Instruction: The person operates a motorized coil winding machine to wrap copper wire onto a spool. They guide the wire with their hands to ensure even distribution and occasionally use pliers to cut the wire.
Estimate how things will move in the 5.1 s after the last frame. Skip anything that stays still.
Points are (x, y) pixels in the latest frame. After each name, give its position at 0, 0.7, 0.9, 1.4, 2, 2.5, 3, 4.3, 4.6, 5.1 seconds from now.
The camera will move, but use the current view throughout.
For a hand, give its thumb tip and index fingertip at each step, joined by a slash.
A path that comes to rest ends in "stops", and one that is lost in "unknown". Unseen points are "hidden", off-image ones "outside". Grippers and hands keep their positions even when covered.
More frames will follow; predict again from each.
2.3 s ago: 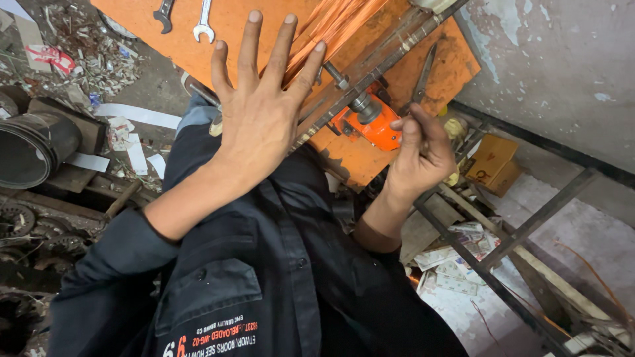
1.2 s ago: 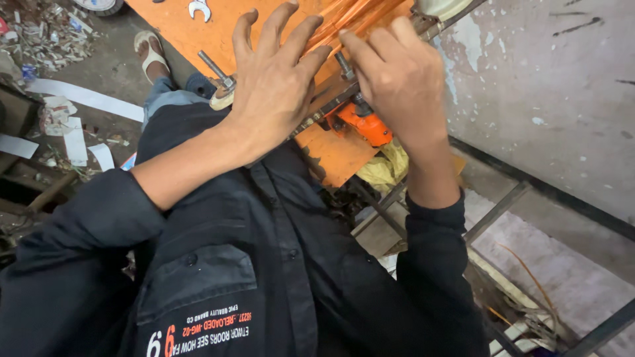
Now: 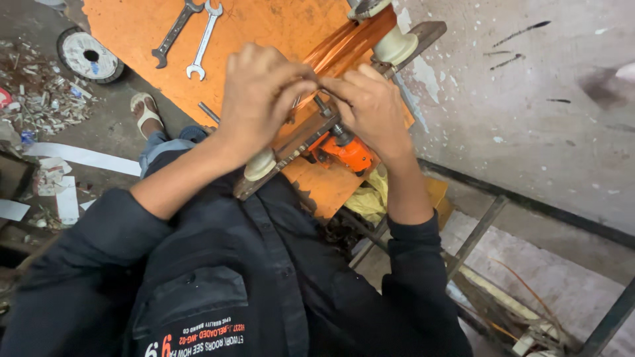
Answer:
left hand: (311, 89)/(310, 76) (300, 103)/(311, 85) (302, 96)/(313, 79) (332, 99)/(339, 92) (320, 88)/(334, 80) (319, 106)/(330, 91) (309, 87)/(315, 81) (319, 103)/(319, 67) (310, 98)/(318, 72) (309, 92)/(312, 81)
right hand: (332, 94)/(325, 78) (334, 96)/(332, 78) (333, 105)/(337, 97) (317, 114)/(322, 111) (330, 111)/(338, 103) (345, 105)/(350, 98) (321, 108)/(332, 100) (339, 105)/(343, 95) (348, 112)/(351, 101) (350, 128)/(352, 121)

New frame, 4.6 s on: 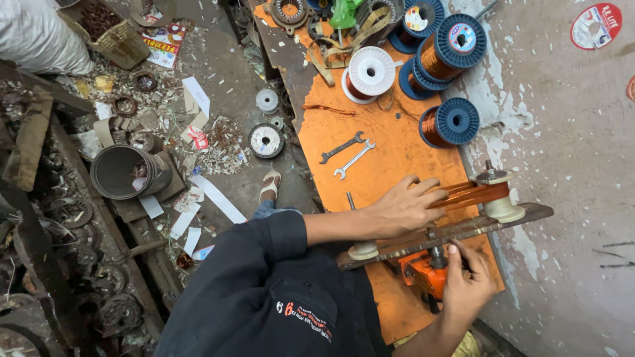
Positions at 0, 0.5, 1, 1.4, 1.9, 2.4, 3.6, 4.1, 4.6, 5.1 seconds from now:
winding frame with copper wire coil: (435, 218) (431, 226) (452, 229) (452, 229) (429, 218) (420, 210) (434, 195) (452, 201) (433, 214) (420, 213)
orange winder crank handle: hidden hidden hidden hidden (434, 288) (436, 273) (420, 283) (450, 293) (470, 289) (441, 282)
left hand: (428, 224)/(442, 209) (429, 219)/(434, 213) (386, 182)/(397, 193) (350, 227)/(358, 233) (342, 245)/(346, 243) (324, 228)/(325, 228) (336, 208)/(336, 207) (343, 205)/(343, 207) (344, 209)/(343, 211) (349, 209)/(350, 213)
right hand: (453, 248)/(459, 240) (449, 261)/(451, 257) (482, 313)/(486, 309) (482, 321)/(488, 317) (427, 287)/(439, 289) (423, 267)/(430, 274) (425, 291)/(413, 307) (487, 302)/(465, 315) (516, 289)/(493, 294) (456, 266)/(451, 275)

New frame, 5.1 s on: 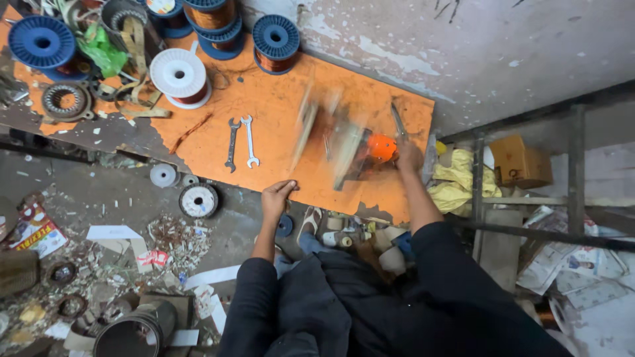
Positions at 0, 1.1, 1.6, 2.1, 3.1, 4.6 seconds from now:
winding frame with copper wire coil: (327, 134) (330, 140) (326, 139) (324, 146) (326, 120) (317, 133)
orange winder crank handle: (399, 154) (416, 155) (395, 160) (393, 186) (385, 172) (397, 183)
left hand: (290, 185)/(294, 186) (282, 203)/(285, 201) (282, 194)/(284, 193) stops
right hand: (394, 134)/(400, 141) (448, 125)/(449, 140) (388, 153)/(400, 157) (415, 177)/(422, 196) (386, 165)/(391, 169) (414, 179)/(416, 193)

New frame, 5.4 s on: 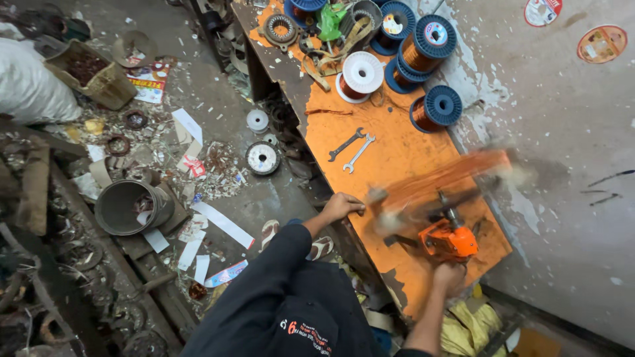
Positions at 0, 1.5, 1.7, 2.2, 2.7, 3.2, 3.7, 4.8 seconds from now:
winding frame with copper wire coil: (446, 190) (432, 200) (448, 190) (441, 192) (453, 196) (452, 186) (442, 190) (432, 203)
orange winder crank handle: (451, 260) (464, 274) (491, 273) (452, 257) (479, 275) (455, 260) (470, 278) (470, 278)
right hand: (454, 255)/(455, 262) (496, 285)/(485, 302) (544, 279)/(530, 289) (450, 248)/(454, 258) (526, 280)/(510, 289) (461, 249)/(462, 257) (506, 286)/(485, 299) (510, 286)/(492, 299)

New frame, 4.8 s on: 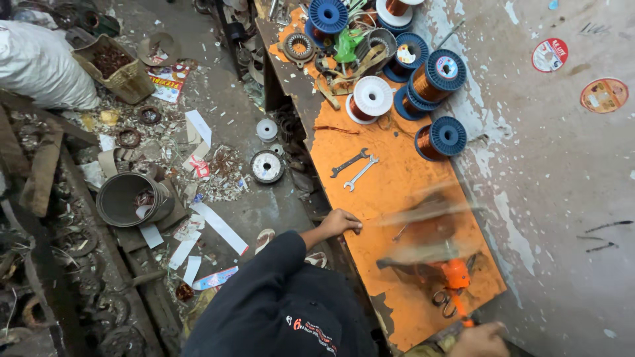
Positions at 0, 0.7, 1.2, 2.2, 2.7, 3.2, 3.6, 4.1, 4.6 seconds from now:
winding frame with copper wire coil: (429, 230) (423, 233) (433, 244) (424, 232) (448, 224) (437, 235) (441, 213) (450, 224) (442, 220)
orange winder crank handle: (461, 309) (444, 302) (478, 321) (472, 309) (446, 298) (470, 309) (475, 280) (446, 301) (482, 288)
right hand: (500, 321)/(482, 333) (442, 305)/(438, 317) (526, 329)/(504, 341) (519, 323)/(503, 331) (463, 294)/(461, 301) (498, 330)/(485, 340) (495, 285)/(496, 295) (459, 311)/(453, 334) (512, 281)/(502, 297)

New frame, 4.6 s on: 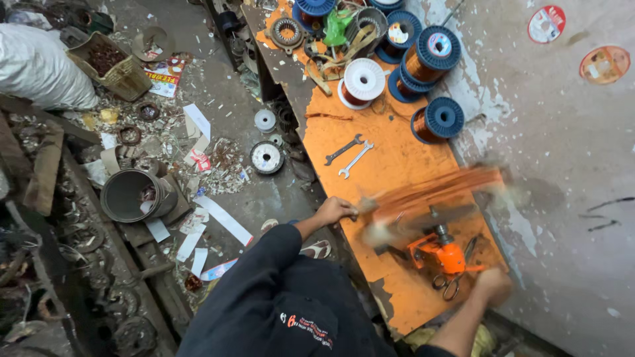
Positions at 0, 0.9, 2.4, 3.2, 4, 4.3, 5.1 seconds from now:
winding frame with copper wire coil: (435, 203) (428, 206) (438, 208) (423, 222) (447, 205) (421, 212) (421, 215)
orange winder crank handle: (476, 269) (479, 278) (447, 268) (473, 275) (476, 284) (464, 266) (475, 281)
right hand: (506, 260)/(496, 277) (528, 280)/(518, 288) (445, 264)/(443, 271) (501, 270)/(491, 284) (527, 290)/(509, 304) (482, 257)/(481, 267) (524, 290)/(509, 302)

